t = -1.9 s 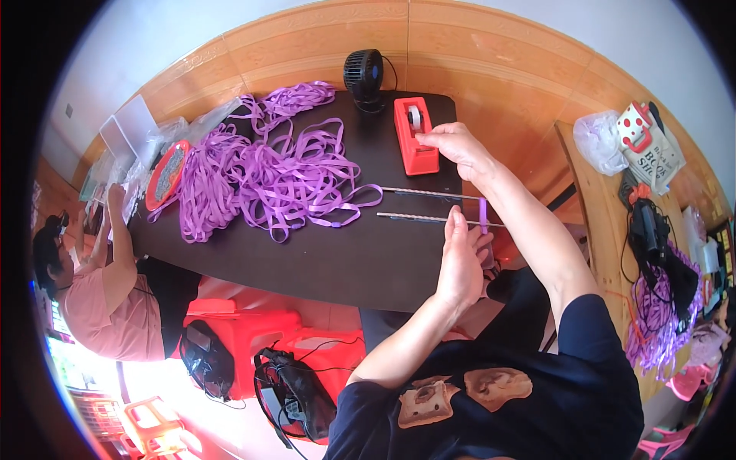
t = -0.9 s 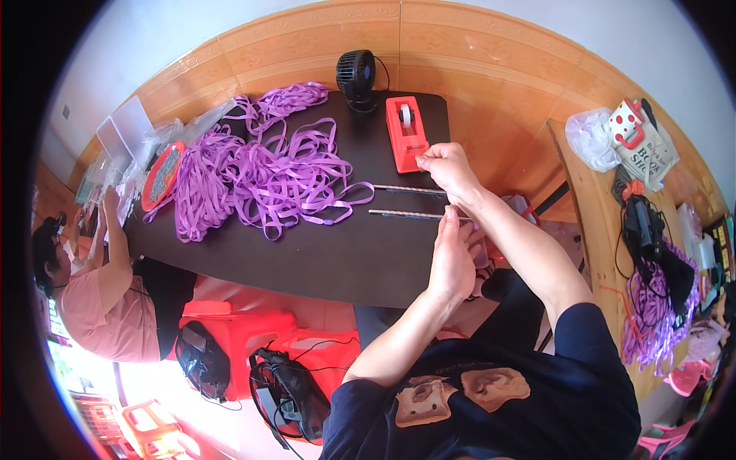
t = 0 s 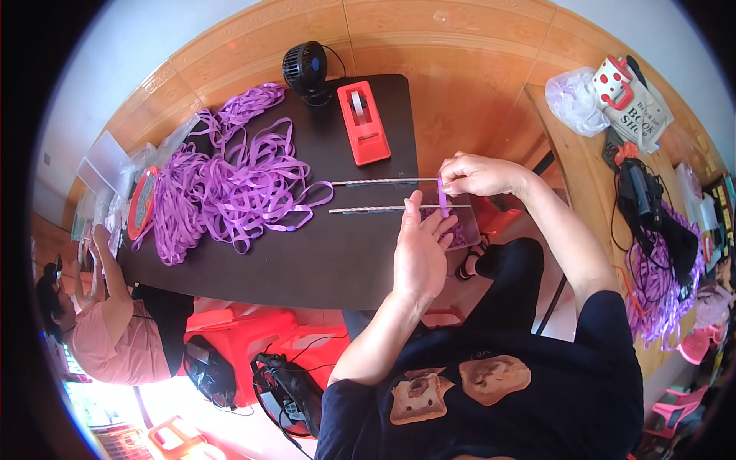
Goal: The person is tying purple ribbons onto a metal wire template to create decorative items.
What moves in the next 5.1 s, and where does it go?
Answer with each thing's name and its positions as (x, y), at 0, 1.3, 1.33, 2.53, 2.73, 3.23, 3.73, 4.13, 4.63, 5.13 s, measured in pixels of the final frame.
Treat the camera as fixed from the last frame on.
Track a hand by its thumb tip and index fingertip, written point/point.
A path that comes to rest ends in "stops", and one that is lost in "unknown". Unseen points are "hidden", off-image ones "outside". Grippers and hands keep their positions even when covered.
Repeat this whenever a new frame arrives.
right hand: (450, 194)/(459, 194) (439, 193)/(455, 199) (443, 192)/(455, 201) (465, 191)/(446, 196) (467, 187)/(452, 194) (462, 178)/(431, 178) (465, 179)/(432, 172) (461, 192)/(444, 176) (441, 196)/(436, 176) (438, 200)/(425, 176)

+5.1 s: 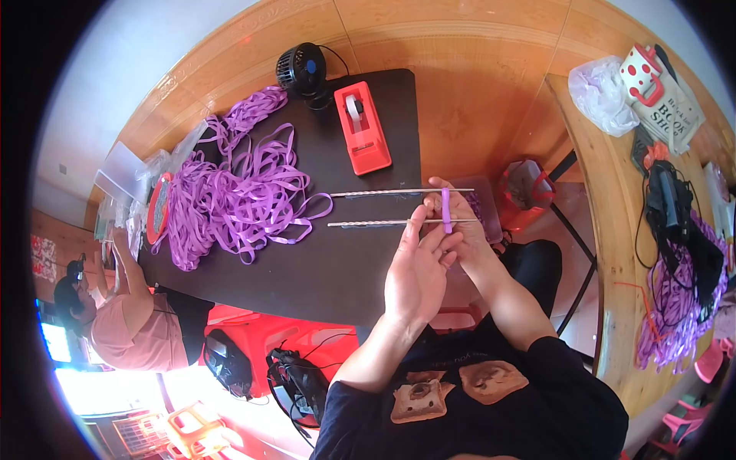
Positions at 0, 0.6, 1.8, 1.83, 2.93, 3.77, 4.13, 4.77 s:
purple ribbon wound into a small bundle: (446, 210) (447, 209) (447, 210) (444, 211) (446, 210) (447, 204) (477, 201) hidden
left hand: (405, 226)/(430, 209) (406, 223)/(433, 209) (407, 221)/(437, 209) (406, 221)/(436, 209) (405, 222)/(436, 210) (435, 229)/(438, 209) (452, 299)/(465, 285) (317, 224)/(312, 216)
right hand: (444, 210)/(432, 182) (459, 199)/(465, 168) (472, 188)/(469, 172) (469, 187)/(462, 177) (459, 214)/(454, 205) (443, 197)/(451, 177) (475, 198)/(477, 182) (498, 207)/(495, 203)

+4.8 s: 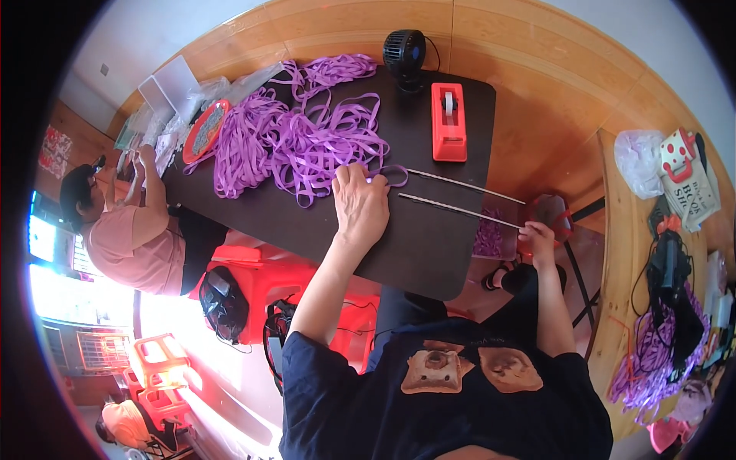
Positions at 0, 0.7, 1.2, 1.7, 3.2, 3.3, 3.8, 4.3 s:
long purple ribbon loop: (382, 176) (293, 61) (283, 42) (260, 28) (504, 275) (510, 296) (543, 290) (545, 285)
left hand: (383, 192)/(380, 183) (260, 3)/outside outside unknown
right hand: (526, 228)/(523, 224) outside unknown

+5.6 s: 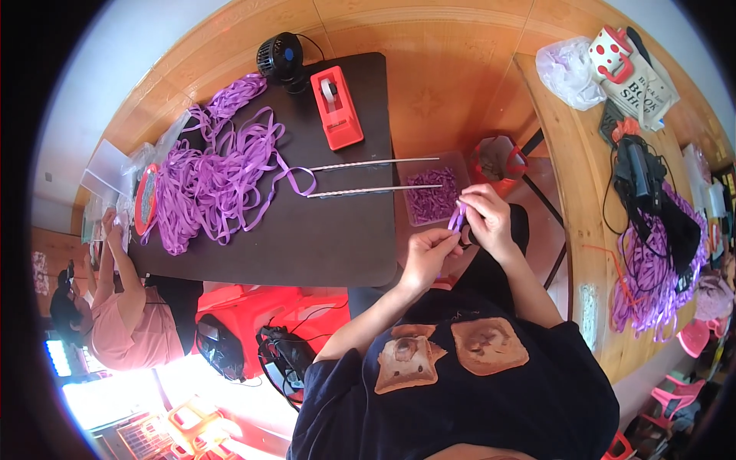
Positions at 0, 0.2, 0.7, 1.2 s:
long purple ribbon loop: (458, 217) (455, 185) (424, 174) (426, 204)
left hand: (456, 238)/(461, 235) (453, 210)/(457, 207) (427, 188)/(430, 182) (433, 251)/(439, 246)
right hand: (468, 207)/(464, 200) (465, 170)/(461, 164) (418, 156)/(415, 150) (417, 219)/(419, 219)

